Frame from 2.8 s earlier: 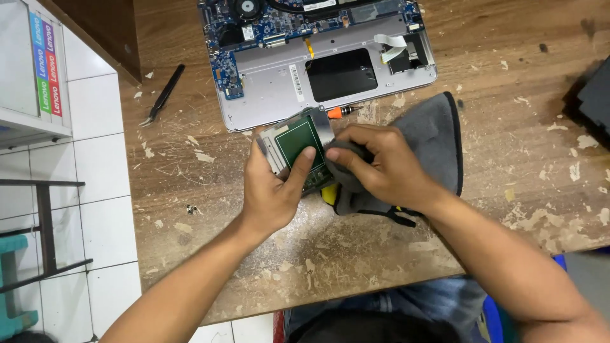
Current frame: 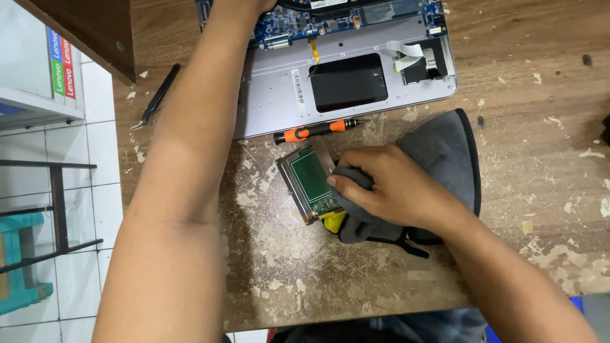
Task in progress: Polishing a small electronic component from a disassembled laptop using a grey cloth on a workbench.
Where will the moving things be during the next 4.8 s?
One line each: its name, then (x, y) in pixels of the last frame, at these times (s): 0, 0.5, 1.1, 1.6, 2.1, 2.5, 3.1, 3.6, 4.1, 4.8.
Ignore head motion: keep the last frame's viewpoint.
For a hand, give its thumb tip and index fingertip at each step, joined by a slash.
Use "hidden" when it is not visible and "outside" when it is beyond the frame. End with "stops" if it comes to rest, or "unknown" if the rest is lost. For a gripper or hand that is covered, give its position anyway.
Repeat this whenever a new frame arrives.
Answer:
touchpad module with green circuit board: (311, 179) (310, 179) (305, 164) (290, 157) (293, 171) (293, 176) (280, 175) (277, 167) (275, 169) (274, 158)
grey cloth with yellow underside: (428, 170) (428, 169) (433, 169) (425, 175) (426, 171) (429, 174) (419, 169) (417, 174) stops
right hand: (335, 176)/(343, 188) (335, 176)/(339, 186) (339, 162)/(348, 173) (328, 166)/(333, 167) (330, 168)/(337, 159) (325, 177)/(338, 158) (321, 192)/(320, 174) (318, 176)/(310, 171) (319, 173)/(317, 172) (323, 173)/(320, 180)

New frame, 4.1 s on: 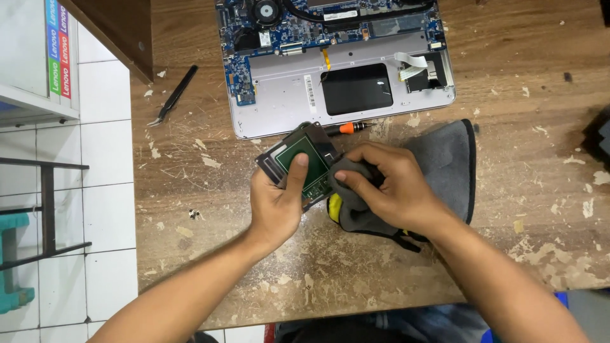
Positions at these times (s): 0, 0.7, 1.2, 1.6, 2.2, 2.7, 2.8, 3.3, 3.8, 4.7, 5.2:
touchpad module with green circuit board: (298, 165) (293, 156) (300, 147) (309, 159) (306, 156) (308, 162) (308, 164) (309, 170) (308, 175) (302, 168) (319, 185)
grey cloth with yellow underside: (432, 171) (429, 171) (435, 170) (443, 173) (436, 173) (451, 169) (454, 169) (447, 166) (439, 166) (442, 166) (459, 169)
left hand: (303, 154)/(315, 169) (290, 153)/(301, 164) (323, 173)/(322, 184) (332, 171)/(331, 181) (322, 162)/(325, 165) (327, 175)/(328, 159) (324, 178)/(329, 159) (335, 166)/(327, 168) (335, 175)/(327, 178) (321, 167)/(319, 167) (337, 198)/(335, 181)
right hand: (340, 169)/(338, 169) (342, 171)/(338, 178) (352, 157)/(346, 153) (362, 146)/(363, 155) (348, 156)/(353, 162) (368, 148)/(367, 151) (362, 159)/(364, 161) (351, 185)/(350, 186) (345, 179)/(341, 178) (356, 185)/(351, 188) (361, 182)/(357, 181)

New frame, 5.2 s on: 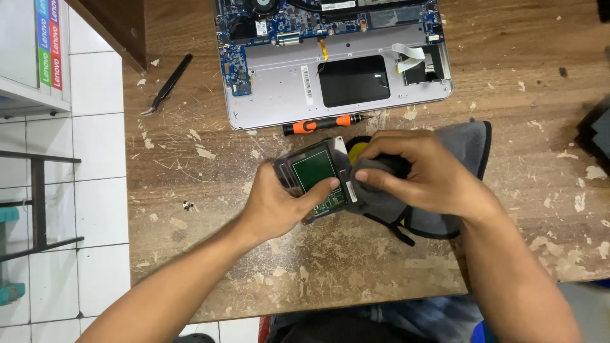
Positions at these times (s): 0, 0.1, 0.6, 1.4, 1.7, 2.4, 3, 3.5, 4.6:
touchpad module with green circuit board: (316, 176) (319, 180) (322, 185) (316, 180) (322, 182) (323, 190) (320, 183) (322, 183) (306, 166)
grey cloth with yellow underside: (457, 160) (458, 161) (466, 162) (449, 164) (439, 169) (438, 173) (446, 169) stops
left hand: (334, 189)/(332, 172) (336, 189)/(334, 170) (337, 198)/(338, 179) (335, 182)/(331, 174) (338, 192)/(338, 184) (339, 201)/(339, 182) (342, 187)/(338, 170) (342, 184)/(340, 169) (334, 166)/(330, 164)
right hand: (359, 173)/(354, 172) (357, 171)/(354, 166) (359, 165)/(362, 147) (344, 179)/(340, 171) (340, 157)/(338, 163) (340, 160)/(341, 152) (341, 177)/(340, 164) (338, 161)/(344, 167) (346, 166)/(366, 150)

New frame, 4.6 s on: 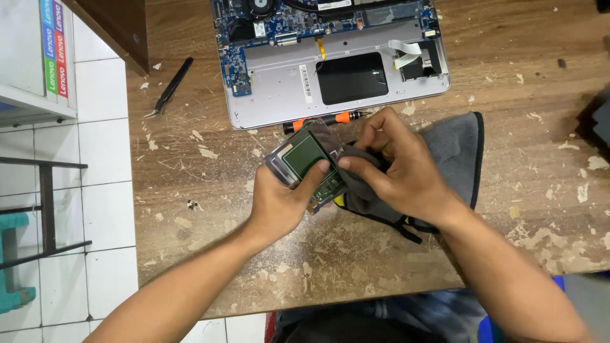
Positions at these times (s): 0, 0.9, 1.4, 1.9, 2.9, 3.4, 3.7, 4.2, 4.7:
touchpad module with green circuit board: (306, 162) (300, 158) (295, 154) (288, 150) (295, 163) (302, 164) (302, 164) (291, 151) (295, 155)
grey cloth with yellow underside: (442, 162) (435, 164) (440, 163) (440, 164) (446, 164) (439, 166) (443, 167) (396, 181) (404, 191)
left hand: (334, 161)/(330, 160) (319, 161)/(317, 154) (316, 151)/(313, 147) (302, 155)/(300, 144) (316, 169)/(316, 163) (323, 171)/(326, 170) (324, 174)/(327, 173) (314, 158)/(311, 153) (313, 168)/(308, 148)
right hand: (346, 162)/(365, 145) (341, 163)/(346, 154) (340, 171)/(354, 144) (336, 170)/(351, 137) (341, 161)/(368, 116) (346, 150)/(370, 131) (349, 146)/(381, 125) (373, 122)/(394, 98) (354, 148)/(352, 131)

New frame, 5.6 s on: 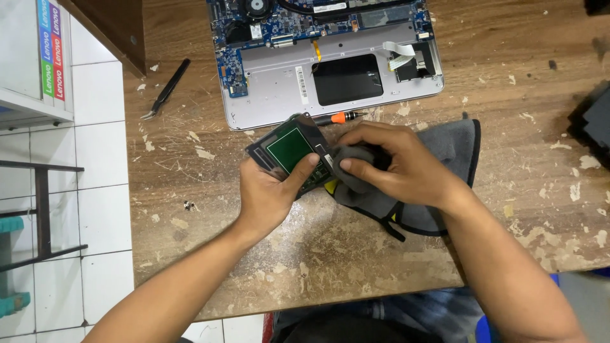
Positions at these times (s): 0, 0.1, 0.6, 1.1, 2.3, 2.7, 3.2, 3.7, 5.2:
touchpad module with green circuit board: (292, 153) (294, 153) (311, 168) (309, 169) (297, 158) (298, 160) (298, 165) (297, 165) (298, 172)
grey cloth with yellow underside: (443, 160) (444, 160) (399, 192) (396, 191) (440, 164) (437, 164) (396, 197) (395, 200) (390, 205)
left hand: (323, 157)/(314, 142) (323, 160)/(315, 146) (330, 169)/(326, 161) (330, 166)/(324, 153) (320, 157)/(310, 154) (320, 164)/(311, 157) (320, 169)/(313, 155) (321, 170)/(315, 155) (324, 178)/(316, 163)
right hand: (341, 162)/(330, 150) (343, 161)/(334, 149) (356, 145)/(350, 134) (349, 152)/(344, 139) (344, 167)/(331, 156) (345, 168)/(335, 146) (372, 172)/(343, 138) (346, 170)/(345, 158) (348, 176)/(341, 162)

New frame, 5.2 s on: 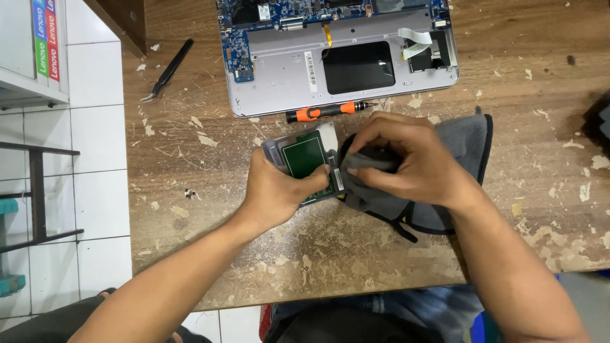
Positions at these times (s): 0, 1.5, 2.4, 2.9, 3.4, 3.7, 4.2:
grey cloth with yellow underside: (402, 200) (448, 166) (442, 169) (443, 169) stops
left hand: (333, 170)/(325, 154) (328, 153)/(317, 155) (334, 165)/(330, 158) (338, 148)/(329, 147) (329, 143)/(318, 151) (328, 148)/(318, 157) (314, 150)/(314, 152)
right hand: (358, 169)/(353, 154) (341, 172)/(342, 153) (333, 167)/(342, 146) (335, 168)/(344, 149) (343, 168)/(347, 149) stops

